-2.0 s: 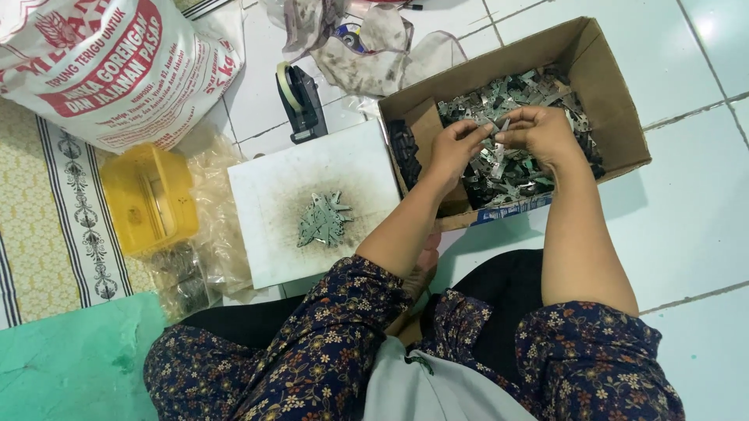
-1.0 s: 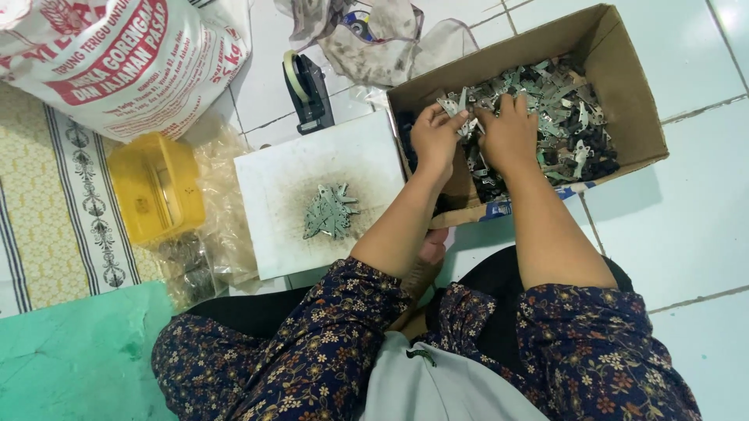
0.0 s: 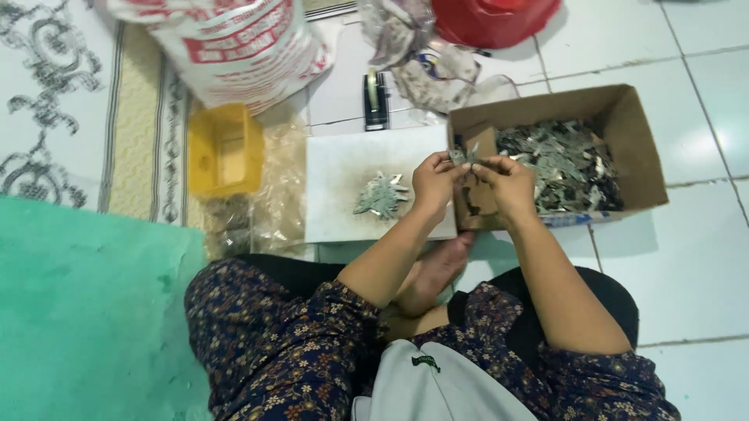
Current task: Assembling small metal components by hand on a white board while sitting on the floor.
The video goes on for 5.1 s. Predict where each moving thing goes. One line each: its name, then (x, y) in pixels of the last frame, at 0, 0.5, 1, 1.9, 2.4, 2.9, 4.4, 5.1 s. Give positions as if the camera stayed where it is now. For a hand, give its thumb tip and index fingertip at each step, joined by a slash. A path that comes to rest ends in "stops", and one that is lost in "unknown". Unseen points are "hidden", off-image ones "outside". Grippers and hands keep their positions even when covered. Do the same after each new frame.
bunch of small flat metal plates: (461, 158) (382, 168) (394, 172) (391, 196) (391, 196) (391, 196) hidden hidden
bunch of small flat metal plates: hidden hidden hidden hidden hidden (533, 165) (501, 152) (382, 177)
left hand: (468, 165)/(457, 157) (382, 179)/(369, 166) (392, 174)/(387, 158) (518, 187)/(514, 181) (520, 183)/(523, 177) (537, 167)/(530, 161) (505, 164)/(491, 155) (381, 185)/(364, 169)
right hand: (473, 169)/(480, 162) (385, 181)/(390, 177) (406, 181)/(410, 172) (544, 187)/(536, 172) (539, 187)/(537, 179) (567, 157)/(569, 153) (513, 160)/(519, 155) (392, 184)/(395, 179)

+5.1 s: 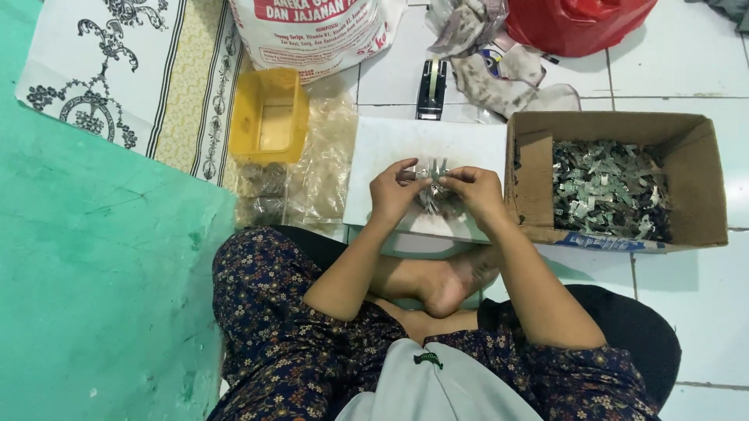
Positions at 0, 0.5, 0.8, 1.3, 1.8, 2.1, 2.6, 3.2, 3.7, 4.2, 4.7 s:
bunch of small flat metal plates: (431, 173) (450, 181) hidden hidden hidden hidden hidden hidden hidden hidden hidden
left hand: (430, 181)/(413, 162) (451, 175)/(453, 165) (537, 172)/(547, 162) (596, 197)/(603, 192) (615, 192)/(630, 183) (610, 205)/(608, 204) (602, 195)/(590, 198) (596, 181)/(588, 173) (620, 181)/(619, 166) (609, 179)/(604, 164) (602, 181)/(598, 165)
right hand: (440, 182)/(444, 178) (460, 180)/(460, 172) (567, 180)/(570, 168) (651, 211)/(667, 200) (632, 204)/(641, 186) (631, 211)/(632, 196) (634, 233)/(627, 220) (646, 204)/(648, 205) (628, 214)/(635, 209) (640, 205)/(642, 201) (617, 189)/(623, 181)

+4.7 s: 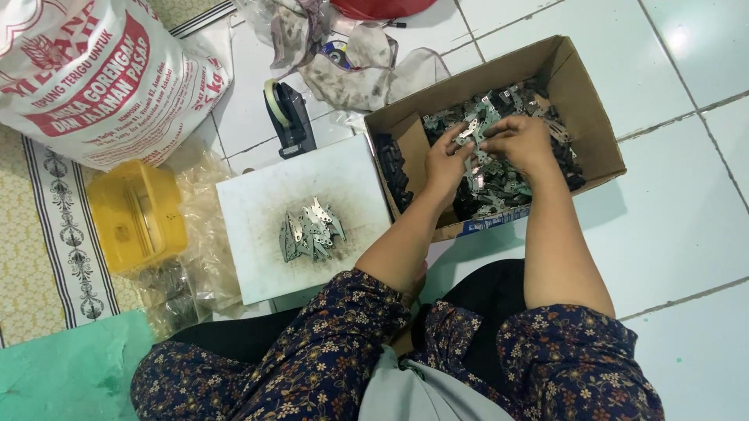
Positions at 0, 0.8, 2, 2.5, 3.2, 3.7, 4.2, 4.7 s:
bunch of small flat metal plates: (469, 136) (441, 151) (290, 208) hidden hidden hidden hidden hidden
left hand: (468, 143)/(461, 126) (451, 151)/(436, 136) (289, 214)/(268, 197) (255, 215)/(243, 195) (346, 176)/(342, 162) (463, 175)/(469, 162) (465, 167)/(467, 164) (456, 149)/(459, 132)
right hand: (485, 145)/(489, 133) (492, 163)/(489, 156) (298, 218)/(305, 204) (308, 208)/(308, 193) (448, 152)/(451, 136) (544, 144)/(555, 129) (542, 155)/(546, 143) (521, 147)/(530, 135)

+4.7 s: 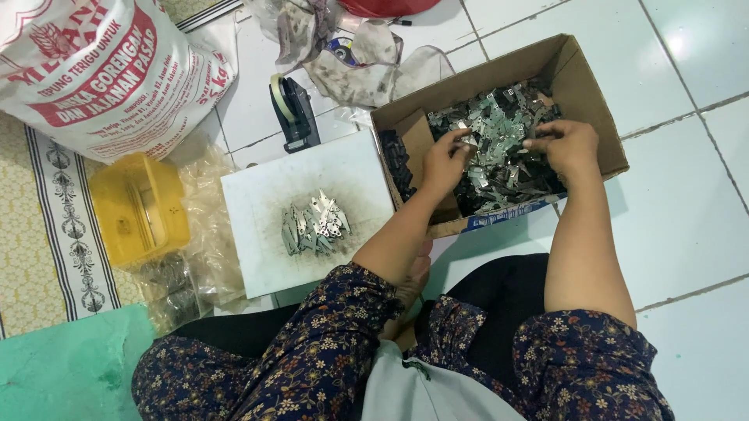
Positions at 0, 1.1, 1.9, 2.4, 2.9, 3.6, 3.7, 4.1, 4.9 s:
bunch of small flat metal plates: (467, 139) (469, 141) (452, 153) (447, 156) (437, 142) (312, 192) (305, 195) hidden hidden
left hand: (464, 149)/(468, 132) (485, 147)/(475, 127) (471, 156)/(457, 140) (465, 161)/(449, 144) (452, 149)/(435, 131) (320, 207)/(300, 186) (314, 207)/(294, 188) (282, 214)/(274, 192) (290, 209)/(284, 191)
right hand: (529, 147)/(538, 135) (529, 143)/(530, 131) (500, 155)/(491, 142) (504, 140)/(501, 132) (487, 137)/(504, 107) (324, 194)/(329, 181) (316, 195)/(323, 183) (327, 201)/(324, 187) (316, 209)/(309, 196)

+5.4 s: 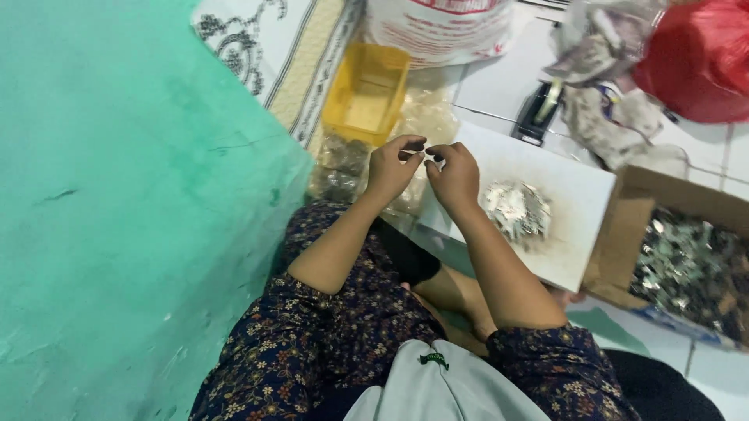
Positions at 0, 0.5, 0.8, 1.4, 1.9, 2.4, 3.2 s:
small clear plastic bag: hidden hidden hidden (376, 143) (471, 234) (495, 263) (480, 224)
left hand: (421, 156)/(424, 141) (381, 168)/(382, 148) (383, 166)/(380, 155) (381, 133)/(377, 145) (470, 218)/(476, 204) (483, 247)/(480, 240) (465, 255)/(454, 255)
right hand: (429, 166)/(430, 155) (396, 164)/(400, 145) (393, 167)/(397, 156) (371, 195)/(371, 171) (493, 211)/(517, 194) (524, 246)/(534, 251) (496, 259)/(486, 250)

